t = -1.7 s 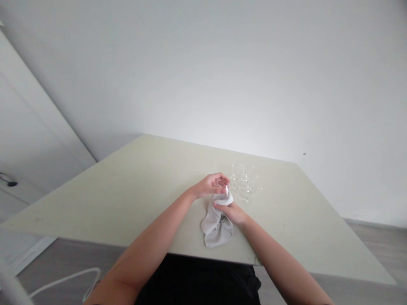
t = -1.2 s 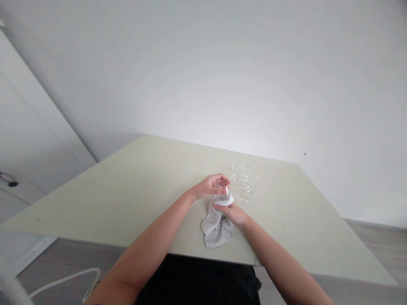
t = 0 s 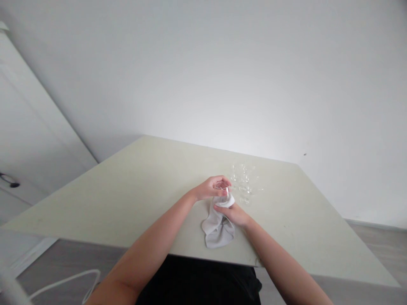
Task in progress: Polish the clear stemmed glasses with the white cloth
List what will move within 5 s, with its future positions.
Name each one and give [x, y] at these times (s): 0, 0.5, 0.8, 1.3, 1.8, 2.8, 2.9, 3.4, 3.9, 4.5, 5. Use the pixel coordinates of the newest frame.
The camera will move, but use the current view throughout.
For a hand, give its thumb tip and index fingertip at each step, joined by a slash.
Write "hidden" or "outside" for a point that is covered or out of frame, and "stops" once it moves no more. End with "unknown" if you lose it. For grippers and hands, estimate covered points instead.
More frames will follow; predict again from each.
white cloth: [218, 226] [217, 226] [217, 226] [218, 226] [220, 223] [220, 222] [220, 222] [222, 220] [217, 216] [212, 232] [212, 231]
clear stemmed glass: [221, 193] [221, 193] [221, 193] [221, 193] [223, 191] [222, 191] [222, 191] [223, 189] [225, 189] [222, 182] [228, 187]
left hand: [228, 195]/[230, 187] [228, 194]/[230, 188] [228, 194]/[231, 187] [228, 195]/[230, 188] [229, 188]/[230, 185] [227, 188]/[223, 185] [227, 187]/[223, 186] [227, 182]/[222, 186] [228, 191]/[225, 183] [229, 183]/[225, 175] [236, 194]/[228, 182]
right hand: [214, 207]/[213, 198] [214, 206]/[212, 197] [214, 207]/[212, 198] [214, 207]/[213, 198] [215, 202]/[214, 198] [214, 202]/[213, 194] [214, 202]/[212, 194] [217, 200]/[214, 193] [218, 197]/[215, 190] [211, 226]/[211, 225] [208, 226]/[208, 223]

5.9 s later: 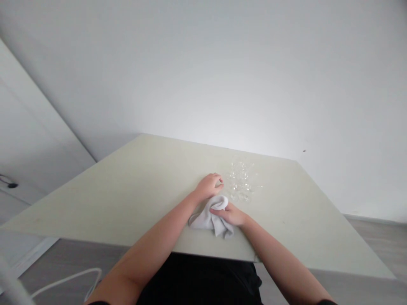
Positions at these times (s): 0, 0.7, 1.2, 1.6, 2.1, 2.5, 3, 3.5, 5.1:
bunch of clear stemmed glasses: [240, 173] [240, 173] [240, 173] [240, 173] [240, 173] [240, 173] [240, 170] [225, 166] [166, 165]
left hand: [223, 187]/[223, 184] [218, 188]/[218, 180] [218, 188]/[218, 180] [218, 188]/[218, 180] [218, 188]/[217, 179] [217, 184]/[218, 178] [241, 167]/[246, 161] [226, 162]/[227, 160] [245, 179]/[252, 186]

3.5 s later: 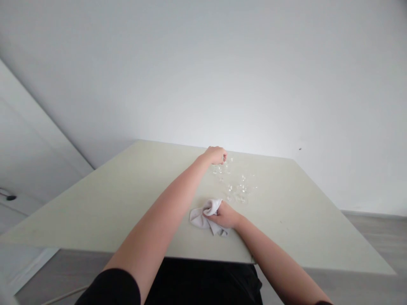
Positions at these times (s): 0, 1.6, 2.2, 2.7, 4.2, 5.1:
white cloth: [207, 218] [210, 220] [207, 218] [207, 216] [222, 193] [222, 183]
bunch of clear stemmed glasses: [221, 168] [162, 170] stops
bunch of clear stemmed glasses: [242, 188] [240, 189] [204, 179] hidden [141, 182] [141, 182]
left hand: [221, 163]/[223, 161] [240, 180]/[247, 186] [205, 173]/[209, 178] unknown
right hand: [204, 215]/[205, 217] [203, 215]/[203, 214] [204, 215]/[205, 217] [204, 215]/[205, 217] [232, 182]/[216, 186] [217, 187]/[214, 187]

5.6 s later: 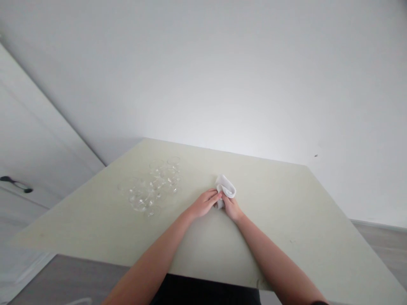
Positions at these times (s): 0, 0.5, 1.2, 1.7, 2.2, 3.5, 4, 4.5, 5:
white cloth: [225, 190] [221, 190] [228, 193] [232, 196] hidden [229, 220] stops
clear stemmed glass: hidden hidden [139, 205] [148, 205] [233, 197] [227, 201] [229, 197] [230, 198] [229, 202]
left hand: [222, 196]/[221, 203] [211, 198]/[208, 198] [161, 205]/[122, 208] [167, 205]/[146, 202] [228, 199]/[229, 190] [222, 192]/[218, 198] [223, 192]/[220, 197] [219, 186]/[218, 196] [216, 184]/[214, 197]

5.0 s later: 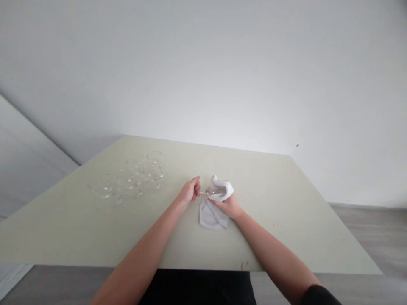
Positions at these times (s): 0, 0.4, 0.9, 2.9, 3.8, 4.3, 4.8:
white cloth: [214, 208] [215, 212] [215, 208] [216, 217] [216, 218] [219, 212] [221, 213]
left hand: [199, 177]/[197, 189] [204, 186]/[200, 194] [204, 180]/[201, 190] [205, 180]/[200, 190] [204, 179]/[200, 190] [207, 188]/[201, 191] [216, 203]/[214, 188]
right hand: [211, 200]/[216, 186] [217, 188]/[217, 187] [216, 193]/[216, 190] [211, 205]/[212, 202] [213, 206]/[212, 199] [215, 197]/[216, 197] [216, 196]/[216, 194]

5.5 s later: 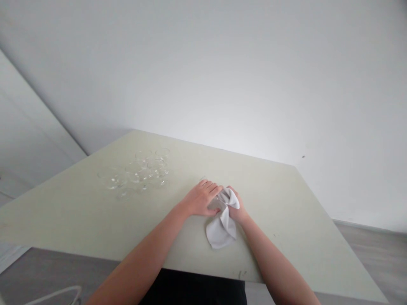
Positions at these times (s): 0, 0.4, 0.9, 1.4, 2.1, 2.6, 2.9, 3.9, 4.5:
white cloth: [223, 219] [223, 220] [221, 219] [222, 200] [216, 223] [221, 228] [216, 218] [219, 204] [215, 209]
clear stemmed glass: [218, 198] [219, 198] [217, 194] [214, 186] [216, 188] [217, 189] [216, 187] [206, 176] [214, 184]
left hand: [220, 208]/[223, 190] [219, 205]/[221, 194] [215, 197]/[221, 193] [221, 196]/[215, 178] [217, 190]/[220, 180] [218, 192]/[222, 183] [219, 191]/[219, 184] [206, 176]/[207, 168] [217, 190]/[215, 173]

